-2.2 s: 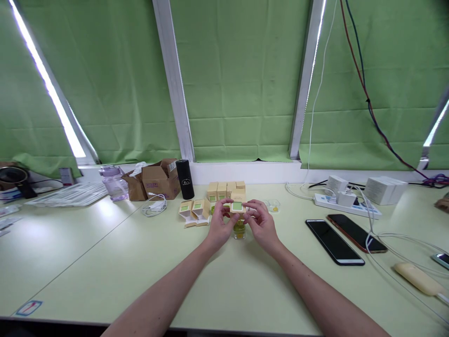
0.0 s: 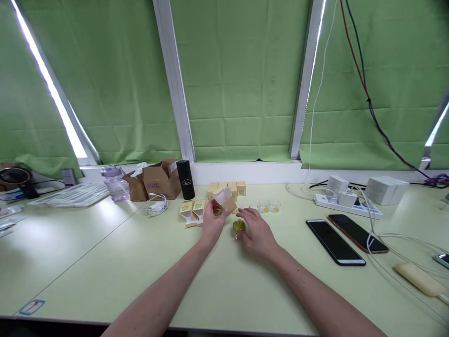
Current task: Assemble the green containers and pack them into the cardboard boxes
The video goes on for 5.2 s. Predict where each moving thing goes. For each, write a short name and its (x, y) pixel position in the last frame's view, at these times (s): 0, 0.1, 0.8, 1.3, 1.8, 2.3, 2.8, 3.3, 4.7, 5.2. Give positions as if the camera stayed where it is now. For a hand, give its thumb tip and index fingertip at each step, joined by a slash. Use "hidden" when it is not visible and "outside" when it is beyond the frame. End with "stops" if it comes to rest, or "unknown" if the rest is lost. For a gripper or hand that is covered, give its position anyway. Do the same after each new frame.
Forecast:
small cardboard box with green label: (226, 201) (225, 204) (236, 220) (236, 221) (238, 222) (238, 223) (238, 223) (243, 230) (243, 234) (243, 234)
green container with clear lid: (239, 228) (239, 228) (250, 220) (250, 220) (250, 220) (251, 220) (255, 210) (246, 205) (244, 220) (242, 222)
left hand: (230, 207)/(222, 201) (229, 209)/(221, 202) (234, 226)/(230, 208) (230, 214)/(236, 212) (229, 212)/(232, 206) (226, 220)/(229, 205) (226, 221)/(229, 206) (231, 226)/(238, 208) stops
right hand: (242, 233)/(234, 219) (243, 234)/(236, 220) (255, 227)/(251, 218) (254, 227)/(251, 218) (255, 227)/(251, 218) (254, 228)/(251, 218) (258, 215)/(256, 207) (250, 211)/(252, 199) (250, 228)/(245, 217) (246, 220)/(244, 221)

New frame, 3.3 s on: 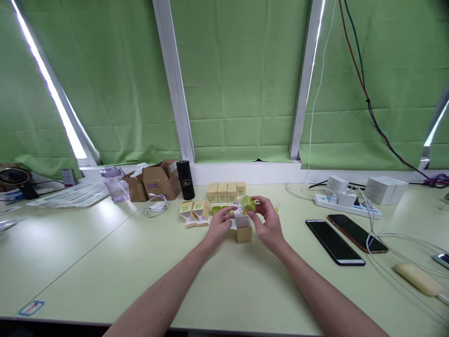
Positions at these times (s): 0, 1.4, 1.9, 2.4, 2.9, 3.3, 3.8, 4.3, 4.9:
green container with clear lid: (246, 205) (244, 220) (242, 223) stops
right hand: (250, 211)/(252, 200) (250, 228)/(244, 217) (246, 220)/(244, 221) (246, 220)/(244, 223) (245, 221)/(242, 224) (245, 220)/(241, 224) (249, 217)/(245, 220) (256, 213)/(251, 213) (258, 216)/(252, 211)

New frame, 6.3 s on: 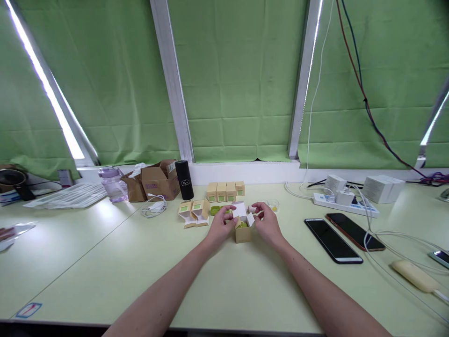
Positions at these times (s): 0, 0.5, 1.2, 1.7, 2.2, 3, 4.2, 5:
right hand: (256, 217)/(252, 208) (255, 218)/(252, 208) (250, 217)/(249, 209) (246, 218)/(248, 210) (246, 218)/(248, 210) (246, 219)/(247, 210) (249, 217)/(246, 214) (249, 224)/(247, 225)

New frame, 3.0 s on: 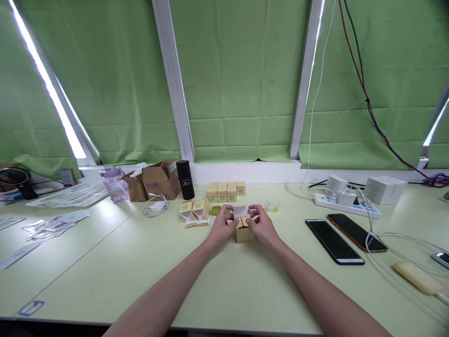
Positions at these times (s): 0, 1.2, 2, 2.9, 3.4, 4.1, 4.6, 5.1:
left hand: (242, 219)/(234, 212) (240, 221)/(237, 219) (240, 217)/(239, 217) (240, 221)/(240, 217) (240, 224)/(240, 217) (233, 213)/(231, 213) stops
right hand: (247, 219)/(248, 210) (250, 217)/(247, 214) (250, 224)/(248, 225) (251, 227)/(251, 229) (251, 229)/(253, 232) (253, 220)/(249, 213) (254, 224)/(248, 212) (255, 228)/(252, 221)

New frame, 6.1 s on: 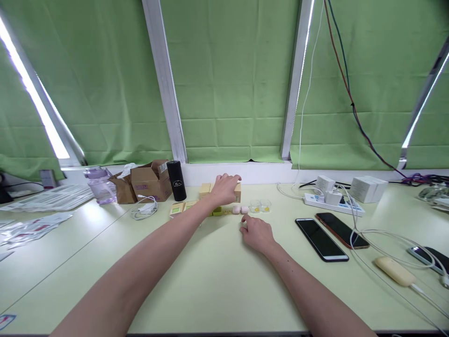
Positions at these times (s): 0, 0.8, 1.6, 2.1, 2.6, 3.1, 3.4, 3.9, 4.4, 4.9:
green square container: (217, 210) (217, 210) (217, 210) (217, 210) (217, 210) (217, 210) (217, 210) (217, 215) (222, 219) (231, 219)
left hand: (233, 194)/(241, 182) (238, 200)/(242, 192) (247, 201)/(243, 194) (246, 201)/(241, 190) (225, 190)/(226, 181) (211, 212)/(216, 210) (210, 216)/(217, 213) (213, 219)/(217, 218) (217, 222)/(219, 223) (228, 224)/(231, 221)
right hand: (244, 228)/(243, 223) (244, 229)/(243, 223) (244, 229)/(243, 224) (243, 230)/(243, 224) (244, 229)/(243, 224) (244, 230)/(242, 225) (244, 229)/(242, 225) (244, 230)/(243, 225) (244, 229)/(242, 223) (238, 226)/(233, 211)

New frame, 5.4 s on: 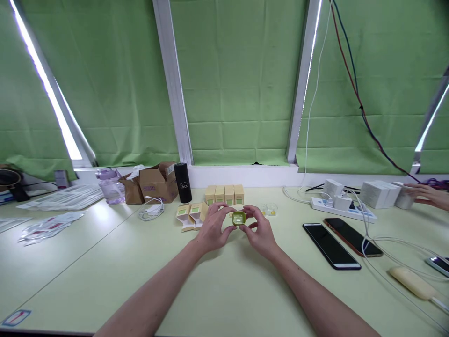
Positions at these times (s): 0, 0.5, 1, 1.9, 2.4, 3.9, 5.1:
green square container: (239, 218) (238, 216) (238, 218) (236, 221) (222, 208) (231, 216) (235, 221)
left hand: (233, 225)/(235, 212) (232, 221)/(233, 212) (233, 217)/(233, 215) (231, 224)/(241, 215) (225, 215)/(220, 203) (232, 224)/(231, 211) (237, 229)/(238, 215)
right hand: (242, 225)/(243, 209) (241, 222)/(242, 210) (241, 226)/(238, 209) (238, 226)/(238, 216) (238, 232)/(234, 225) (247, 212)/(248, 222) (245, 222)/(240, 220)

